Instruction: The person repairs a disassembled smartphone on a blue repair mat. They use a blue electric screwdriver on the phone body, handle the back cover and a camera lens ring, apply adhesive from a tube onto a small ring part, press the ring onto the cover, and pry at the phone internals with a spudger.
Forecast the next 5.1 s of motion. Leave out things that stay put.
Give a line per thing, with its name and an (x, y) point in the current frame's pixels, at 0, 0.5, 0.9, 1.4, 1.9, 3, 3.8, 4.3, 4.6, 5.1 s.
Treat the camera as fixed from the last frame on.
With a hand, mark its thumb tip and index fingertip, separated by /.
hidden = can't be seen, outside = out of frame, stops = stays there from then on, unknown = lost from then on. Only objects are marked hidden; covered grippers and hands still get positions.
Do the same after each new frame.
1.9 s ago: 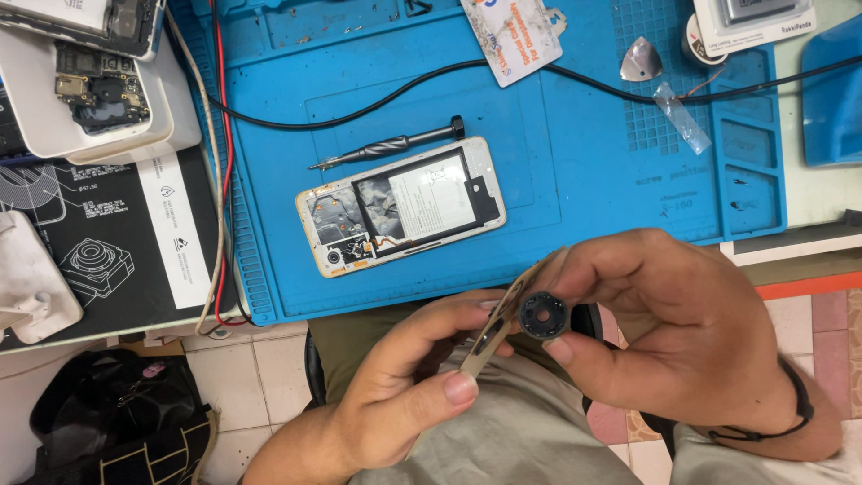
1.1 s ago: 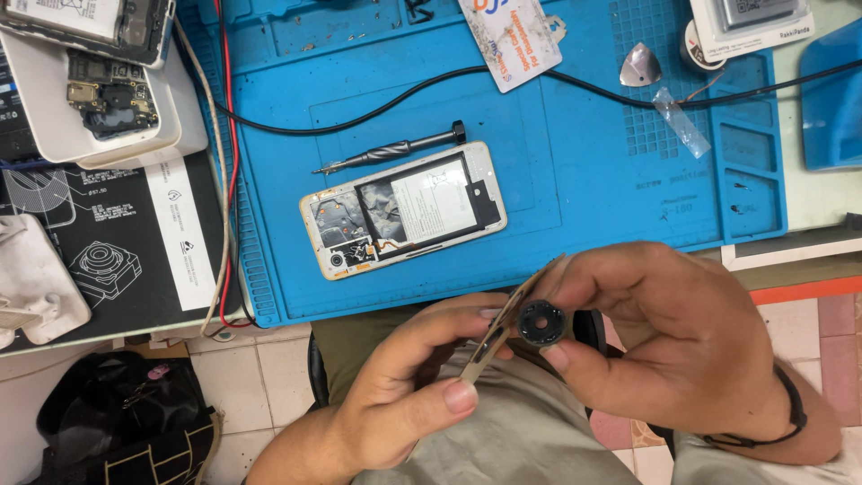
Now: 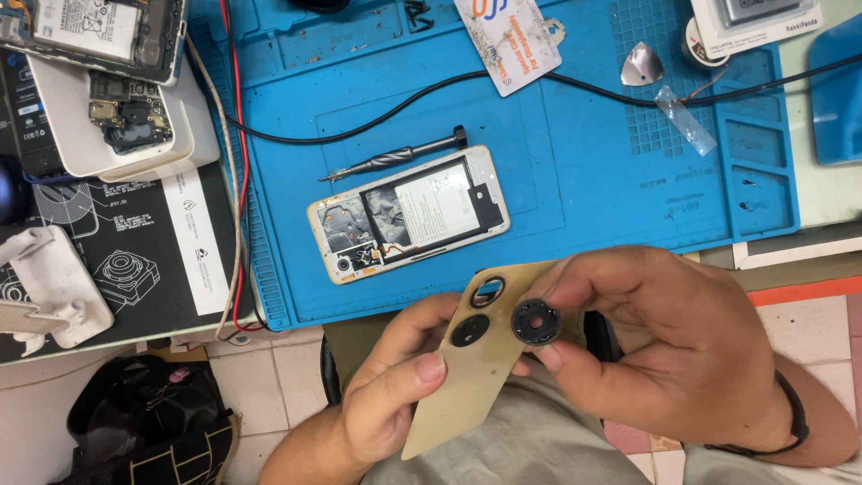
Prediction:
pale gold phone back cover: (474, 358) (471, 356) (490, 339) (492, 338) (498, 326) (553, 328) (519, 359) (466, 360) (476, 356) (492, 353)
black camera lens ring: (536, 322) (531, 318) (532, 322) (548, 328) (561, 329) (637, 329) (551, 305) (477, 295) (468, 276) (477, 308)
left hand: (430, 362)/(476, 300) (434, 372)/(476, 310) (462, 402)/(483, 325) (492, 411)/(498, 339) (517, 410)/(515, 334) (572, 424)/(571, 350) (507, 410)/(523, 343) (437, 370)/(469, 313) (427, 347)/(468, 310) (457, 325)/(456, 289)
right hand: (550, 356)/(559, 291) (545, 350)/(554, 286) (549, 355)/(552, 289) (564, 363)/(555, 295) (576, 362)/(578, 289) (643, 357)/(667, 313) (550, 340)/(581, 305) (492, 329)/(513, 285) (524, 288)/(535, 247) (520, 324)/(523, 290)

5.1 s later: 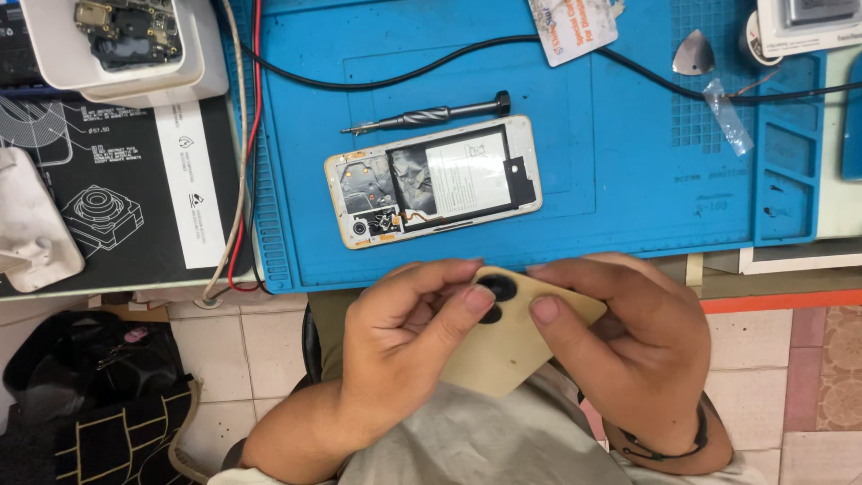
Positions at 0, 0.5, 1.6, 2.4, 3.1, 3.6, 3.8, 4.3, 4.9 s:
pale gold phone back cover: (509, 334) (539, 336) (499, 344) (509, 350) (578, 356) (541, 357) (527, 357) (577, 409) (588, 388)
black camera lens ring: (497, 287) hidden (505, 289) (510, 302) (549, 323) (581, 341) (574, 334) hidden hidden
left hand: (473, 303)/(474, 266) (488, 332)/(483, 302) (484, 304)/(484, 277) (489, 322)/(488, 293) (562, 376)/(564, 351) (560, 364)/(557, 334) (558, 363)/(554, 327) (562, 386)/(580, 320) (595, 363)/(591, 300)
right hand: (542, 308)/(549, 273) (516, 324)/(546, 295) (519, 296)/(541, 268) (522, 309)/(548, 281) (579, 356)/(614, 325) (578, 346)/(616, 318) (582, 340)/(617, 309) (624, 343)/(633, 307) (640, 331)/(628, 306)

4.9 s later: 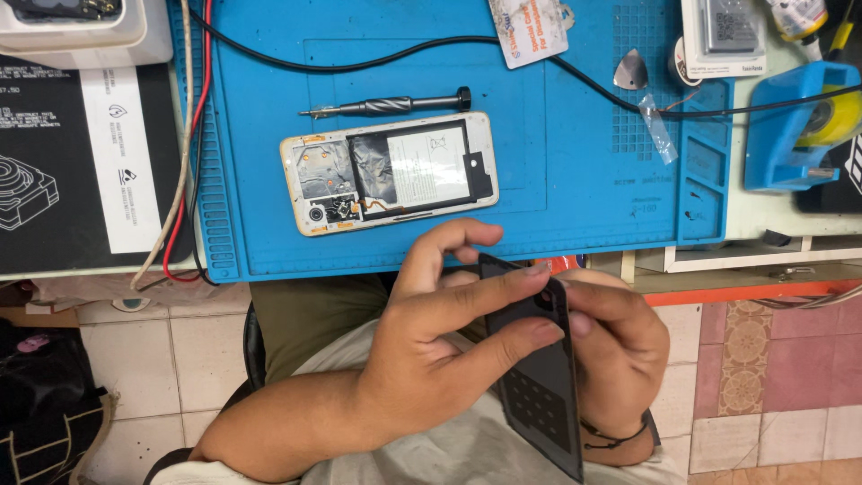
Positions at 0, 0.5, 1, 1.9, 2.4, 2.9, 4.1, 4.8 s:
pale gold phone back cover: (535, 370) (525, 359) (499, 385) (454, 396) stops
left hand: (542, 345)/(540, 284) (508, 318)/(519, 265) (492, 339)/(465, 234) (435, 352)/(408, 274) (422, 361)/(395, 280) (430, 365)/(410, 296) (426, 365)/(373, 296) (424, 370)/(375, 304)
right hand: (580, 317)/(570, 295) (583, 323)/(569, 292) (566, 336)/(561, 303) (489, 360)/(489, 314) (474, 367)/(480, 303) (470, 361)/(483, 297) (478, 364)/(502, 327) (486, 374)/(476, 361)

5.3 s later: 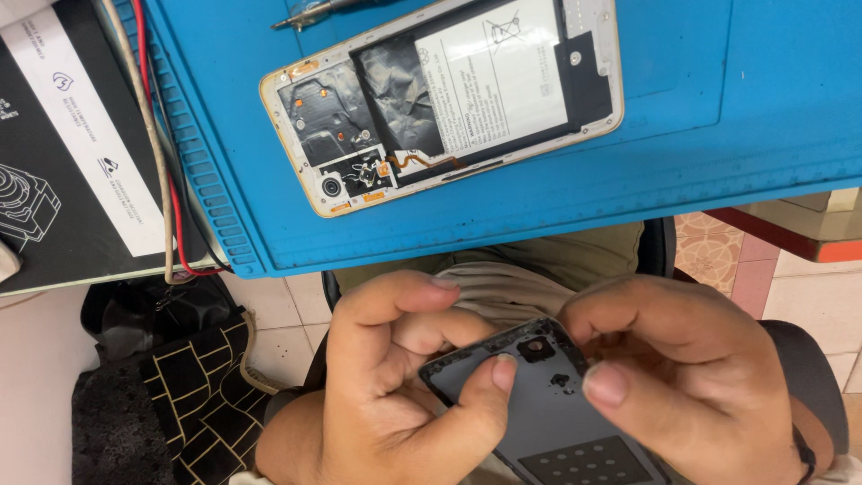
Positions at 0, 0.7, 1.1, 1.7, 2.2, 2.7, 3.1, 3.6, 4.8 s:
pale gold phone back cover: (543, 414) (538, 422) (528, 416) (547, 395) (554, 397) (555, 397) (548, 355) (464, 367) (498, 319)
left hand: (504, 377)/(440, 292) (502, 376)/(446, 310) (495, 360)/(443, 296) (501, 355)/(467, 271) (501, 354)/(503, 306) (499, 351)/(506, 303) (510, 361)/(465, 267) (436, 386)/(452, 228) (544, 381)/(490, 270)
right hand: (592, 371)/(576, 342) (568, 374)/(576, 361) (549, 375)/(556, 339) (571, 361)/(555, 311) (571, 353)/(549, 306) (572, 348)/(543, 298) (583, 355)/(577, 282) (466, 432)/(485, 289) (587, 325)/(578, 280)

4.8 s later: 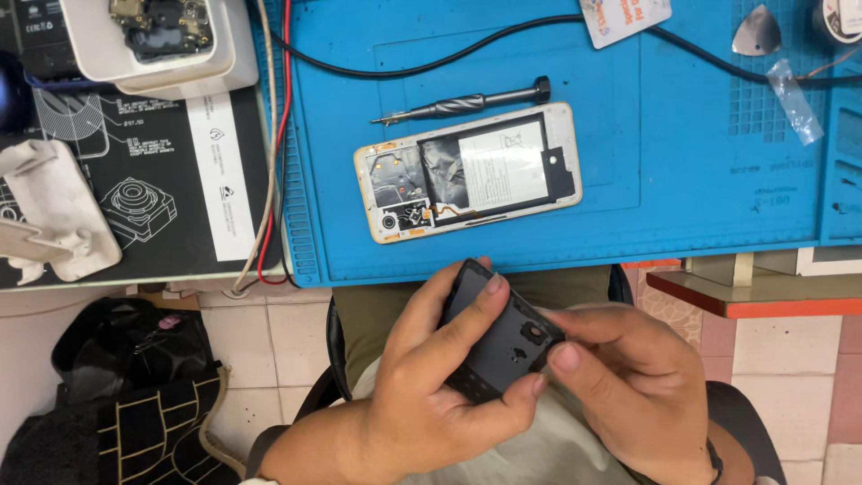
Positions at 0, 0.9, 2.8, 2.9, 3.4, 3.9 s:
pale gold phone back cover: (496, 339) (302, 296) hidden hidden hidden hidden
opened white smartphone body: (469, 172) (469, 172) (470, 182) (476, 188) (483, 188) (489, 167)
gray precision screwdriver: (463, 104) (463, 104) (463, 104) (463, 104) (433, 84) (453, 99)
left hand: (531, 385)/(498, 285) (225, 272)/(267, 210) (171, 341)/(112, 339) (320, 348)/(280, 327) (437, 247)/(331, 110) (459, 249)/(321, 100)
right hand: (564, 356)/(557, 319) (644, 250)/(599, 235) (528, 226)/(494, 120) (527, 233)/(496, 124) (461, 82)/(455, 63) (514, 102)/(491, 71)

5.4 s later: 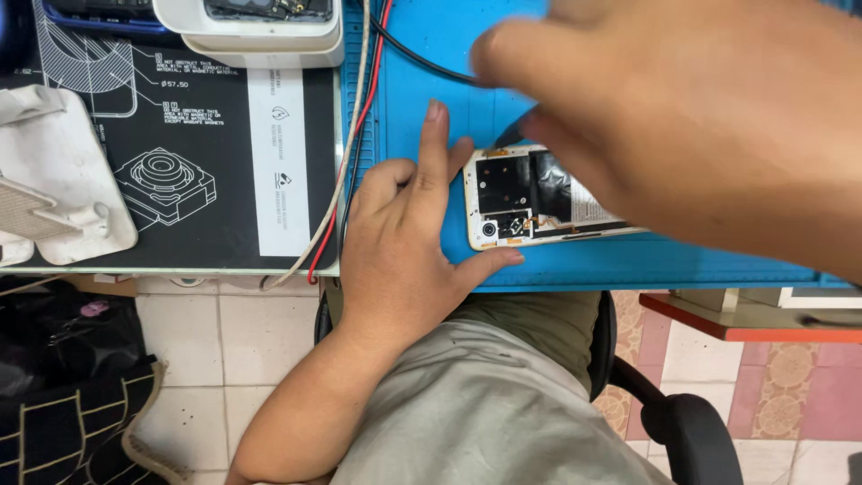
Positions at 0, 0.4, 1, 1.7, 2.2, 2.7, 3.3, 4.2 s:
opened white smartphone body: (560, 193) (561, 194) (563, 192) (543, 199) (556, 200) (568, 192) (568, 196) (551, 206)
gray precision screwdriver: (515, 133) (514, 140) (550, 131) (492, 163) (521, 149) (548, 156) (545, 164) hidden
right hand: (546, 118)/(513, 88) (547, 153)/(544, 127) (549, 138)/(561, 106) (516, 183)/(564, 157) (514, 165)/(539, 132) (572, 160)/(565, 136) (566, 160)/(567, 140) (530, 204)/(548, 171)

